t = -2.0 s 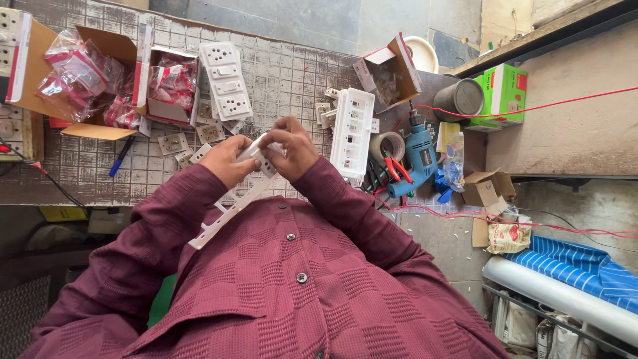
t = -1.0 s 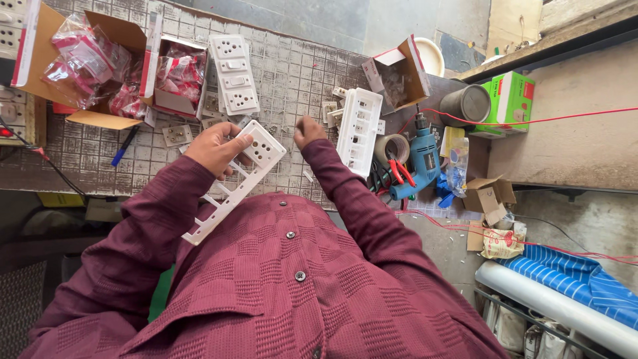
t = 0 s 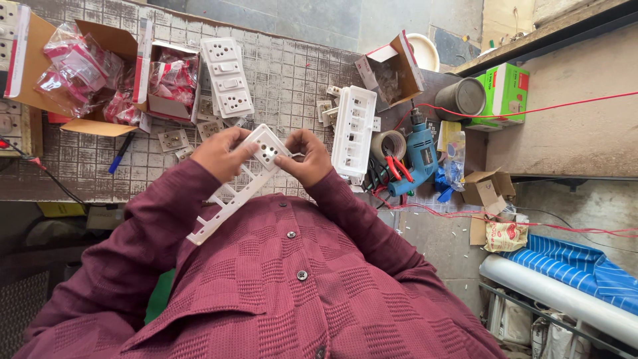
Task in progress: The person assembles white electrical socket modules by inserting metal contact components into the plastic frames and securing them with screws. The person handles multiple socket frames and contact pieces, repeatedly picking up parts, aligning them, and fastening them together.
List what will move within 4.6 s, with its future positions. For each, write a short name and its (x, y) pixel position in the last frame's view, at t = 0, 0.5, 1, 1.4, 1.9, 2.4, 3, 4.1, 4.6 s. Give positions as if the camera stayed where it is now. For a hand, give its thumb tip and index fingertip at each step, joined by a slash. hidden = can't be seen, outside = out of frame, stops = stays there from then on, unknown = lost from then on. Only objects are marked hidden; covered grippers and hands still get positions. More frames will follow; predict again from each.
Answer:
white faceplate with a five-pin socket: (239, 183) (253, 165) (204, 155) (214, 158) (222, 163) (227, 163) (223, 165) (237, 163) (240, 160)
left hand: (261, 146)/(252, 134) (265, 187)/(274, 152) (197, 125)/(226, 99) (201, 123)/(235, 100) (213, 127)/(245, 106) (222, 130)/(249, 107) (219, 131)/(251, 113) (236, 126)/(273, 112) (238, 124)/(270, 110)
right hand: (278, 159)/(286, 147) (292, 143)/(287, 141) (271, 141)/(270, 139) (265, 146)/(268, 137) (281, 125)/(285, 122) (274, 131)/(284, 120) (277, 132)/(277, 127) (285, 151)/(293, 144) (291, 147)/(296, 137)

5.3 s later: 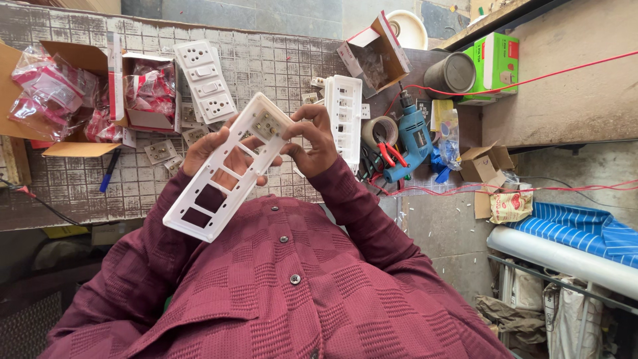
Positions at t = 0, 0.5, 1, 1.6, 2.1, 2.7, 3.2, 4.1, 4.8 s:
white faceplate with a five-pin socket: (229, 168) (228, 163) (218, 162) (228, 160) (237, 176) (239, 178) (238, 180) (253, 169) (228, 173)
left hand: (221, 130)/(257, 110) (219, 127)/(254, 104) (210, 127)/(242, 106) (226, 123)/(261, 111) (246, 142)/(276, 131) (251, 141)/(272, 135) (250, 143)/(273, 137) (276, 166)/(275, 138) (239, 136)/(259, 130)
right hand: (275, 149)/(284, 137) (283, 140)/(295, 131) (276, 127)/(281, 125) (278, 110)/(283, 114) (286, 133)/(286, 129) (282, 135)/(280, 131) (283, 141)/(275, 134) (277, 110)/(254, 114) (277, 128)/(278, 122)

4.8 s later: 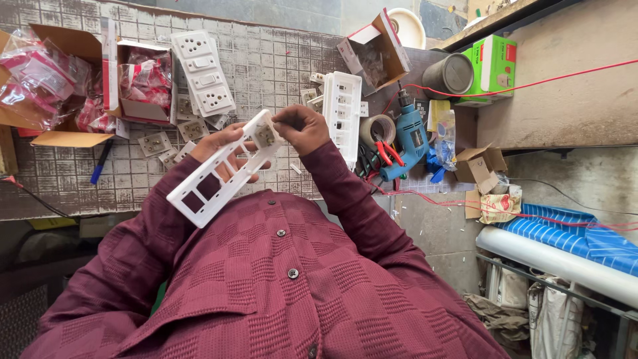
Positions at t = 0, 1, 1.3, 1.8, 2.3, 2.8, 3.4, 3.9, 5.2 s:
white faceplate with a five-pin socket: (225, 169) (230, 173) (234, 173) (233, 173) (232, 172) (233, 172) (232, 174) (231, 172) (137, 190)
left hand: (238, 132)/(258, 126) (245, 135)/(263, 130) (248, 136)/(262, 130) (249, 137)/(266, 130) (246, 135)/(261, 130) (250, 136)/(263, 129) (247, 135)/(261, 130) (248, 133)/(262, 128) (104, 171)/(99, 145)
right hand: (276, 125)/(277, 119) (275, 132)/(269, 124) (269, 130)/(275, 126) (270, 131)/(272, 127) (292, 127)/(277, 122) (276, 133)/(273, 131) (281, 124)/(276, 124) (279, 126)/(272, 131) (210, 158)/(188, 150)

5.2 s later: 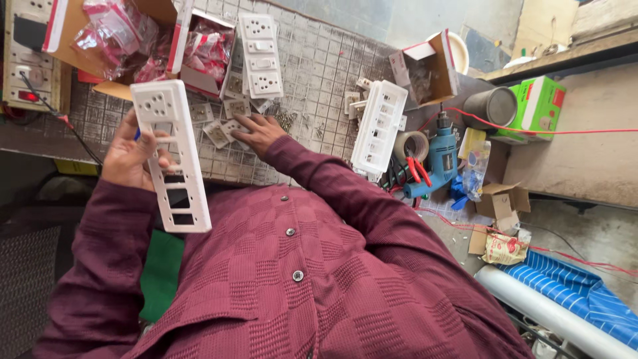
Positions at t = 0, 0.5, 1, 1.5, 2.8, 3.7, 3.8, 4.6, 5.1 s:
white faceplate with a five-pin socket: (171, 157) (207, 140) (200, 141) (198, 140) (241, 145) (269, 141) (269, 141) (248, 142) (256, 144)
empty white plastic switch frame: (380, 127) (377, 123) (375, 91) (324, 79) hidden hidden hidden hidden hidden
small white switch module: hidden hidden hidden hidden (365, 129) (292, 125) (291, 124) (266, 121) (273, 125)
left hand: (148, 132)/(147, 107) (194, 112)/(199, 86) (189, 111)/(194, 87) (184, 112)/(188, 89) (246, 118)/(254, 96) (275, 112)/(288, 102) (279, 112)/(289, 102) (256, 115)/(264, 101) (266, 118)/(270, 102)
right hand: (243, 141)/(223, 129) (350, 132)/(405, 108) (344, 114)/(395, 81) (338, 89)/(370, 68) (359, 125)/(365, 115) (303, 134)/(302, 125) (302, 134)/(302, 126) (304, 118)/(304, 117) (311, 127)/(311, 121)

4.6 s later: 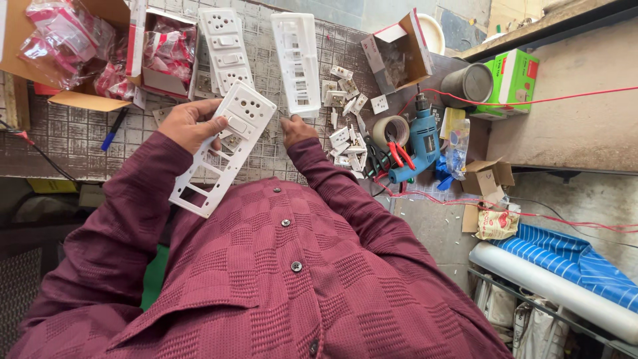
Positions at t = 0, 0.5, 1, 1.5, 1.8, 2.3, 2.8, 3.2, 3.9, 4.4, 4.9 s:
white faceplate with a five-pin socket: (222, 150) (230, 151) (232, 151) (225, 153) (229, 152) (235, 151) (234, 154) (236, 157) (247, 155) (262, 136) (226, 131)
small white switch module: (239, 127) (247, 130) (248, 130) (243, 133) (246, 130) (255, 134) hidden hidden hidden (262, 128) (241, 109)
left hand: (227, 122)/(234, 106) (237, 124)/(241, 106) (239, 126)/(245, 107) (232, 128)/(242, 111) (235, 124)/(243, 107) (244, 127)/(250, 107) (251, 126)/(259, 109) (255, 135)/(264, 112) (264, 141)/(255, 106) (263, 170)/(269, 134) (210, 122)/(236, 98)
right hand: (280, 118)/(281, 117) (289, 128)/(287, 121) (265, 138)/(257, 137) (278, 153)/(253, 145) (288, 135)/(286, 130) (283, 125)/(286, 124) (255, 128)/(252, 123) (255, 127)/(257, 125) (302, 126)/(298, 119) (312, 114)/(306, 105) (269, 128)/(268, 125)

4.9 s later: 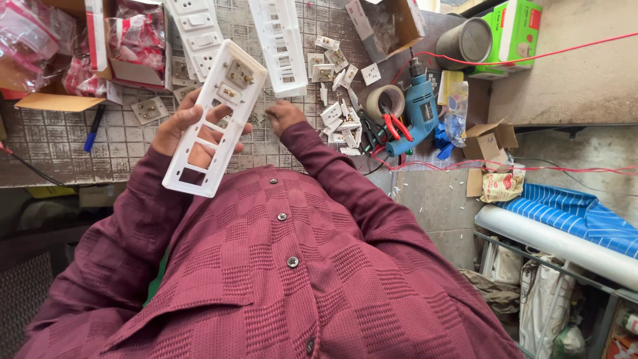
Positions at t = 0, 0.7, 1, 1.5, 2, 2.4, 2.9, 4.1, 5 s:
white faceplate with a five-pin socket: (215, 119) (230, 120) (238, 119) (237, 120) (241, 126) (241, 124) (241, 123) (209, 114) (233, 126)
small white switch module: (228, 94) (245, 94) (256, 94) (256, 94) (263, 101) (263, 99) (263, 98) (226, 88) (256, 100)
left hand: (197, 111)/(221, 82) (209, 109)/(241, 83) (221, 107)/(246, 84) (220, 107)/(247, 84) (220, 109)/(258, 88) (219, 110)/(256, 85) (220, 110)/(251, 85) (184, 105)/(214, 73) (222, 105)/(242, 89)
right hand: (262, 110)/(260, 107) (296, 107)/(300, 102) (275, 105)/(271, 99) (277, 108)/(273, 103) (273, 126)/(283, 114) (273, 126)/(283, 111) (273, 125)/(280, 109) (255, 110)/(253, 107) (249, 111)/(239, 91)

